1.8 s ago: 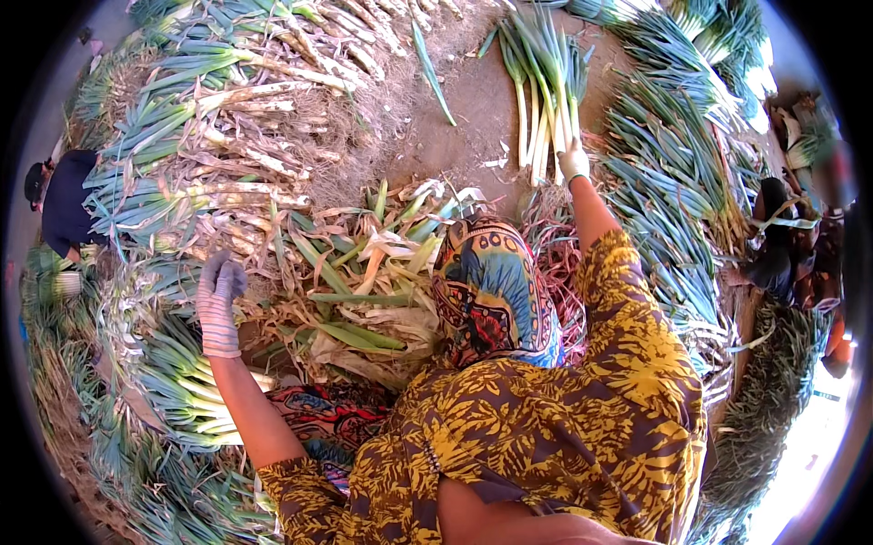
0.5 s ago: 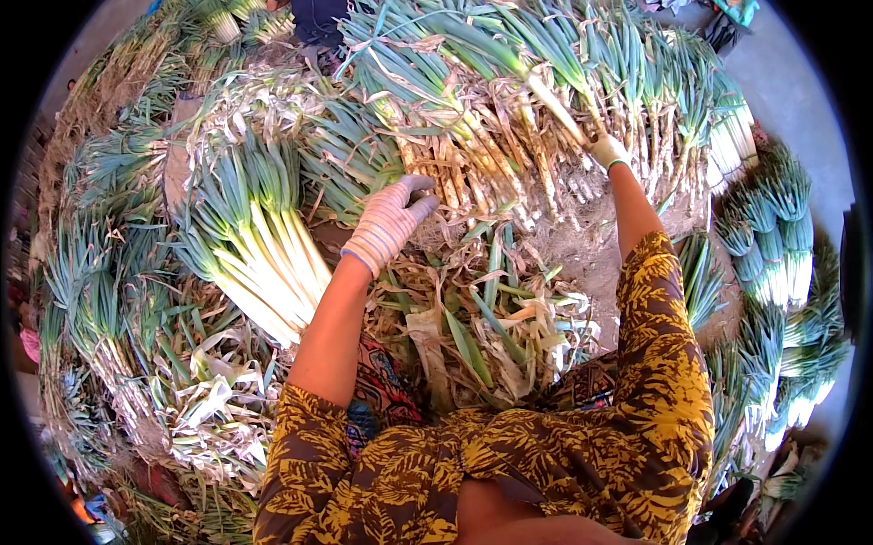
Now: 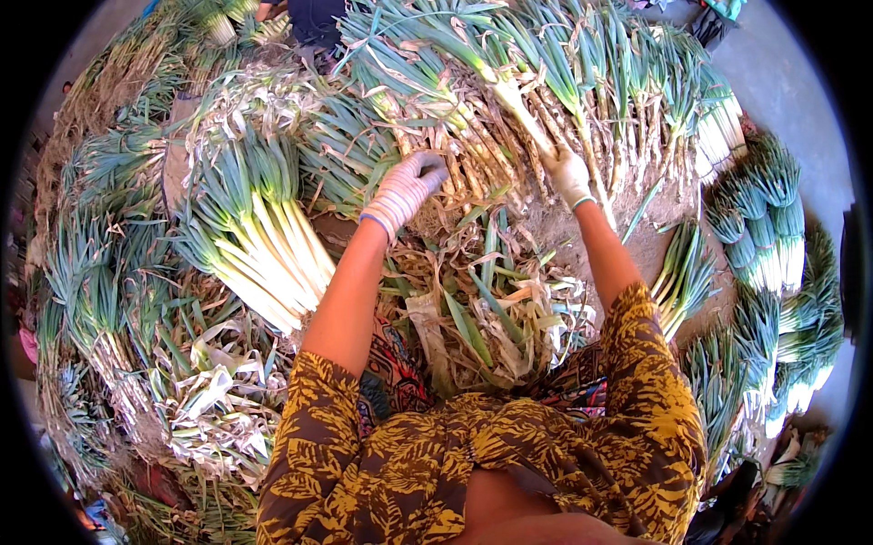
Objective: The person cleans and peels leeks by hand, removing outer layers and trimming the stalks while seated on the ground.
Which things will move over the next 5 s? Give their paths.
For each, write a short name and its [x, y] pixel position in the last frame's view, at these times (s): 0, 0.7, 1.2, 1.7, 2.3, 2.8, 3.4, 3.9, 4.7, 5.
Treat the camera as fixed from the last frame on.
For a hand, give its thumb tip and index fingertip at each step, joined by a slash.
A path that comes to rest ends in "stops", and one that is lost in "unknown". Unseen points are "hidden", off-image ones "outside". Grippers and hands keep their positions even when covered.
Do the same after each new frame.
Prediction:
thick leek with green leaves: [509, 95] [414, 202] [377, 204] [338, 191] [392, 205] [379, 189] [415, 232] [395, 215] [387, 227] [371, 221]
left hand: [445, 174]/[443, 163] [393, 135]/[398, 131] [336, 134]/[349, 127] [274, 146]/[290, 136] [358, 134]/[365, 126] [324, 131]/[347, 129] [378, 164]/[410, 148] [333, 118]/[350, 124] [301, 120]/[321, 126] [336, 136]/[354, 145]
right hand: [545, 156]/[554, 150] [436, 222]/[440, 205] [419, 193]/[425, 185] [521, 291]/[522, 283] [376, 168]/[392, 152] [514, 258]/[522, 246] [414, 218]/[402, 215] [469, 294]/[476, 288] [469, 312]/[454, 284] [424, 290]/[422, 267]

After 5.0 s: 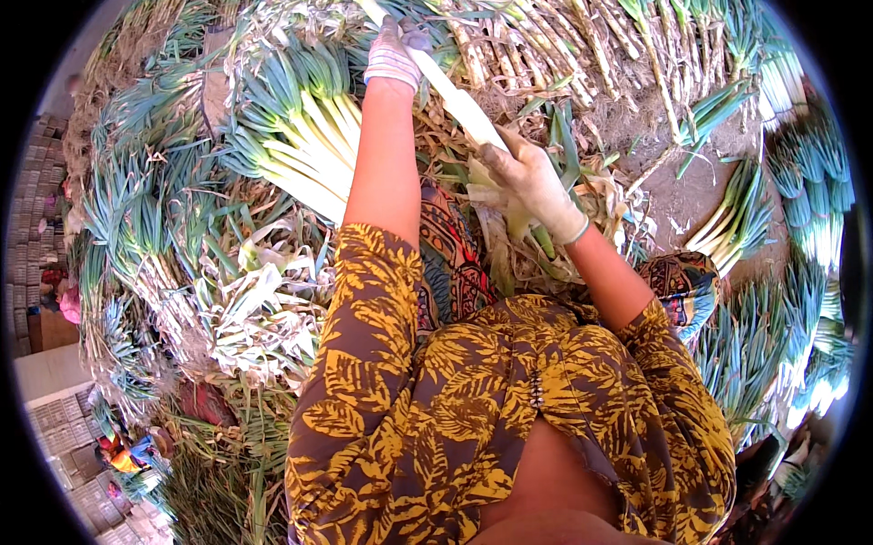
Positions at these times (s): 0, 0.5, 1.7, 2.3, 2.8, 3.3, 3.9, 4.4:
thick leek with green leaves: [430, 71] [467, 74] [466, 37] [482, 50] [490, 43] [490, 45] [479, 64] [476, 71]
left hand: [388, 14]/[407, 21] [426, 10]/[444, 18] outside [470, 0]/outside [488, 3]/outside [495, 10]/outside outside/[469, 1] outside/[461, 3]
right hand: [484, 150]/[482, 134] [551, 206]/[547, 190] [516, 139]/[522, 119] [507, 141]/[504, 141] [508, 133]/[512, 132] [511, 147]/[515, 146] [506, 142]/[492, 142] [508, 154]/[493, 160]

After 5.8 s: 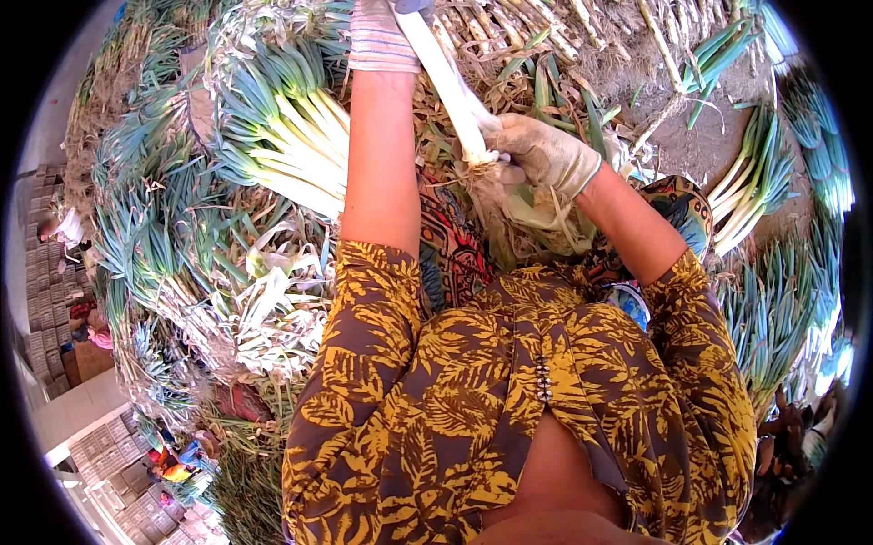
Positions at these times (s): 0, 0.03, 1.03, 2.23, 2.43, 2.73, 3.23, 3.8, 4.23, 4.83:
thick leek with green leaves: [428, 52] [430, 52] outside [283, 184] [279, 178] [272, 162] stops
leek with green leaves: [678, 98] [678, 98] [678, 98] [678, 98] [678, 98] [707, 64] hidden outside [393, 26] [428, 30]
left hand: outside outside outside [307, 172]/[295, 176] [298, 175]/[278, 180] [303, 159]/[293, 153] outside [576, 61]/[569, 71] outside outside
right hand: [475, 140]/[467, 149] [472, 142]/[466, 153] [481, 125]/[477, 106] [660, 117]/[668, 115] [667, 142]/[665, 145] [656, 124]/[650, 124] [736, 76]/[713, 72] [598, 95]/[591, 105] [543, 104]/[543, 88] [495, 17]/[489, 5]

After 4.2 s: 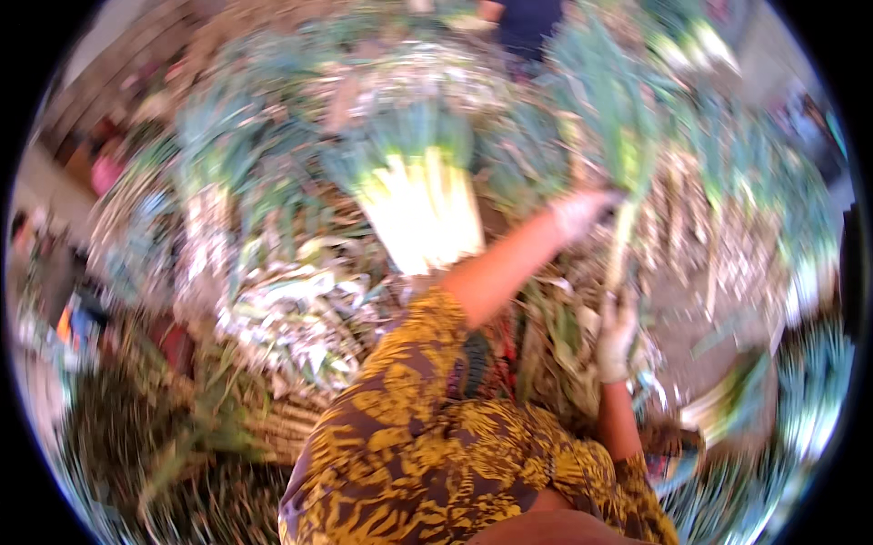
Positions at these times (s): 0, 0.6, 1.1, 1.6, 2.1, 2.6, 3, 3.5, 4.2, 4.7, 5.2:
leek with green leaves: [628, 211] [602, 210] [568, 198] [568, 190] [579, 183] [596, 196] [550, 181] [548, 189] [527, 157] [566, 157] [387, 164]
left hand: [628, 193]/[631, 191] [595, 177]/[605, 179] [564, 129]/[574, 140] [545, 110]/[573, 126] [555, 123]/[585, 126] [593, 143]/[614, 149] [517, 100]/[548, 121] [510, 100]/[537, 114] [520, 111]/[534, 120] [554, 101]/[559, 111] [382, 144]/[387, 148]
right hand: [610, 289]/[614, 280] [620, 221]/[621, 211] [577, 347]/[584, 334] [577, 247]/[571, 239] [589, 224]/[577, 226] [596, 197]/[588, 194] [583, 333]/[590, 331] [581, 299]/[572, 281] [569, 366]/[573, 356] [596, 297]/[591, 293] [584, 363]/[584, 352]

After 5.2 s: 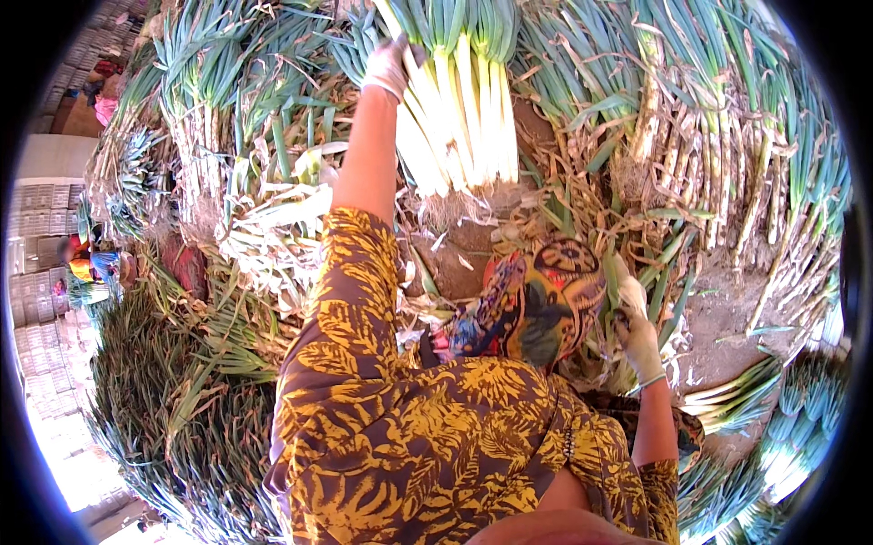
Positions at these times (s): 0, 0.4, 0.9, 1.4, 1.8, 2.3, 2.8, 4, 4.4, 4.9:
leek with green leaves: [406, 57] [405, 90] [406, 98] [399, 96] [418, 105] [423, 122] stops
left hand: [399, 34]/[407, 37] [439, 97]/[420, 95] [424, 112]/[404, 111] [434, 112]/[401, 83] [436, 126]/[418, 96] [441, 131]/[420, 100] [482, 238]/[475, 236] [504, 172]/[513, 145] stops
right hand: [619, 323]/[622, 309] [616, 334]/[618, 320] [614, 353]/[617, 339] [608, 360]/[611, 344] [608, 364]/[611, 347] [605, 366]/[610, 349] [603, 368]/[610, 351] [471, 236]/[466, 221] [465, 244]/[464, 237] [469, 254]/[470, 251]

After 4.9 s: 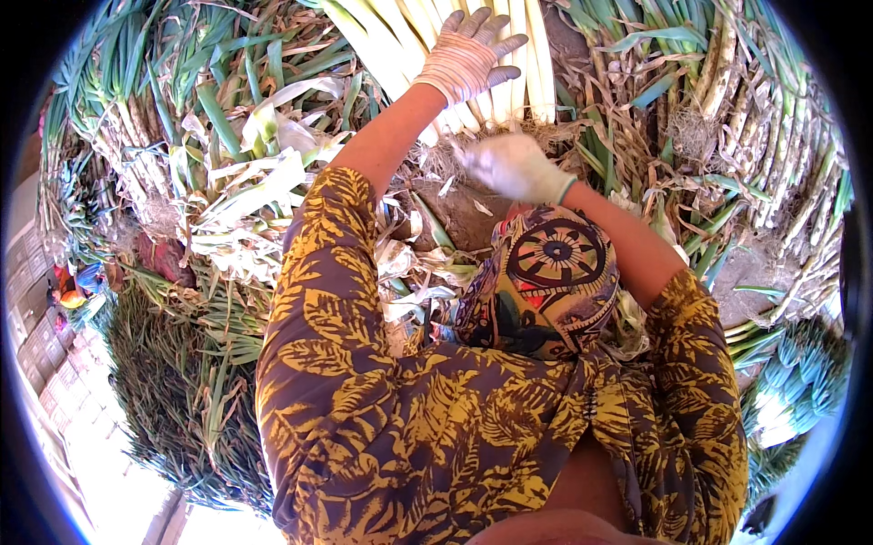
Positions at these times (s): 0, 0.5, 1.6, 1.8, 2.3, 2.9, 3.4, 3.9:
long slender leek: hidden hidden [814, 264] [814, 264] [814, 264] [814, 264] [821, 226] [775, 209]
left hand: [516, 68]/[525, 35] [516, 70]/[523, 33] [505, 115]/[499, 97] [498, 155]/[500, 146] [440, 166]/[440, 151] [699, 165]/[698, 144] [738, 135]/[726, 113] [770, 136]/[765, 126]
right hand: [476, 170]/[475, 164] [482, 170]/[480, 176] [566, 239]/[570, 228] [563, 260]/[564, 254] [575, 256]/[579, 242] [673, 200]/[676, 187] [729, 206]/[719, 197] [706, 211]/[708, 204]

